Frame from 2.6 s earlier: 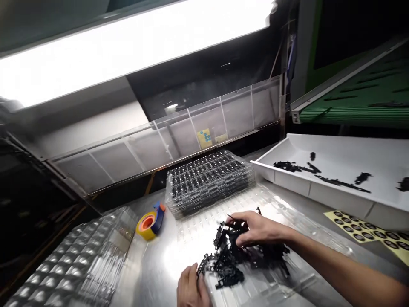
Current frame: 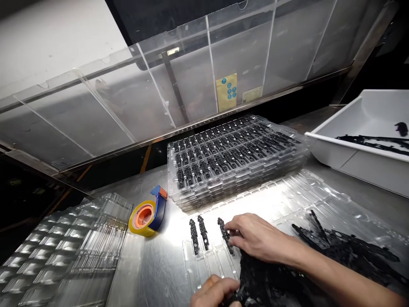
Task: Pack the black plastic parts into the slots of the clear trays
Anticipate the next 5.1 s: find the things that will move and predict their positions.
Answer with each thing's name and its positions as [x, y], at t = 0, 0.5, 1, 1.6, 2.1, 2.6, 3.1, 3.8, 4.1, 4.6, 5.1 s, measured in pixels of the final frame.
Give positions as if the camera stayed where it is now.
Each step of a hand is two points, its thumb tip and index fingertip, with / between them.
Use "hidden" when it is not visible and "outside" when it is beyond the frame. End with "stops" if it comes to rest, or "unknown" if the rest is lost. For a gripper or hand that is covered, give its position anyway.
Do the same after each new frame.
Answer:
black plastic part: [225, 235] [221, 224] stops
black plastic part: hidden hidden [218, 254] [209, 236] [212, 227] [213, 229] [215, 235] stops
black plastic part: hidden hidden [260, 244] [243, 222] [229, 221] [232, 220] [232, 220] [232, 220] hidden hidden hidden
black plastic part: hidden hidden hidden hidden hidden hidden [256, 262] [233, 236] [237, 219] [246, 225] [241, 219]
black plastic part: hidden hidden hidden hidden hidden hidden [303, 253] [263, 211] [259, 219] [256, 217] [251, 211]
right hand: [228, 235]/[229, 237] [223, 226]/[221, 221] [272, 267]/[270, 272] [248, 208]/[240, 217] [230, 208]/[215, 206] [243, 222]/[239, 223] [292, 233]/[296, 244] [272, 204]/[266, 209] [270, 224]/[266, 227] [262, 228]/[251, 222] [251, 235]/[240, 225]

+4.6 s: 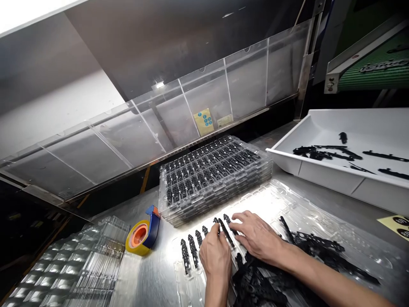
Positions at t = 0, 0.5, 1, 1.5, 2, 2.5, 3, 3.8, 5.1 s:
black plastic part: [226, 233] [222, 227] [221, 226] [223, 231] stops
black plastic part: hidden hidden hidden hidden [236, 267] [247, 277] [223, 257] [233, 217] [236, 222]
black plastic part: hidden hidden hidden hidden hidden [255, 274] [244, 217] [248, 220] [248, 220]
left hand: [218, 231]/[218, 223] [214, 229]/[215, 229] [211, 232]/[212, 225] [212, 241]/[211, 227] [231, 282]/[236, 270] [244, 289]/[250, 275] [228, 260]/[224, 252] [233, 223]/[233, 219] [276, 280]/[282, 275]
right hand: [237, 234]/[229, 230] [229, 241]/[221, 234] [229, 242]/[223, 237] [235, 225]/[228, 223] [236, 232]/[231, 232] [254, 284]/[244, 274] [251, 222]/[251, 225] [276, 236]/[268, 232] unknown

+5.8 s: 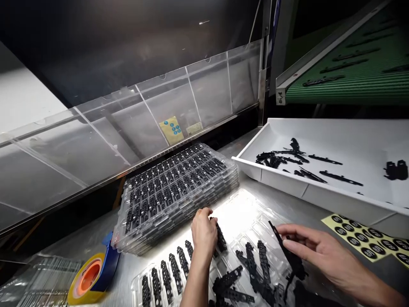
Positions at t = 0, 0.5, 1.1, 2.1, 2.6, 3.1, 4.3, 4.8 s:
black plastic part: [218, 230] [223, 230] [231, 219] [231, 219] hidden hidden hidden hidden
black plastic part: [281, 241] [272, 234] [280, 229] [270, 228] [250, 222] [236, 218] hidden hidden
left hand: [213, 219]/[215, 216] [214, 212]/[212, 208] [219, 230]/[222, 226] [268, 235]/[263, 221] unknown
right hand: [282, 240]/[274, 231] [271, 227]/[263, 224] [283, 225]/[273, 224] [272, 221]/[271, 226] unknown

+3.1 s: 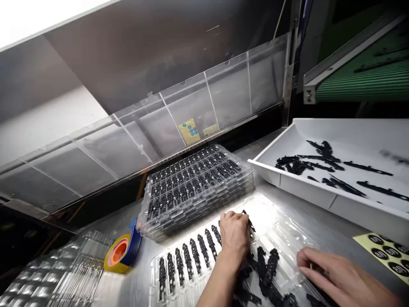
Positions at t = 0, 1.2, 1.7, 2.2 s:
black plastic part: [248, 221] hidden hidden [255, 212]
left hand: [246, 222]/[250, 226] [252, 225]/[252, 223] stops

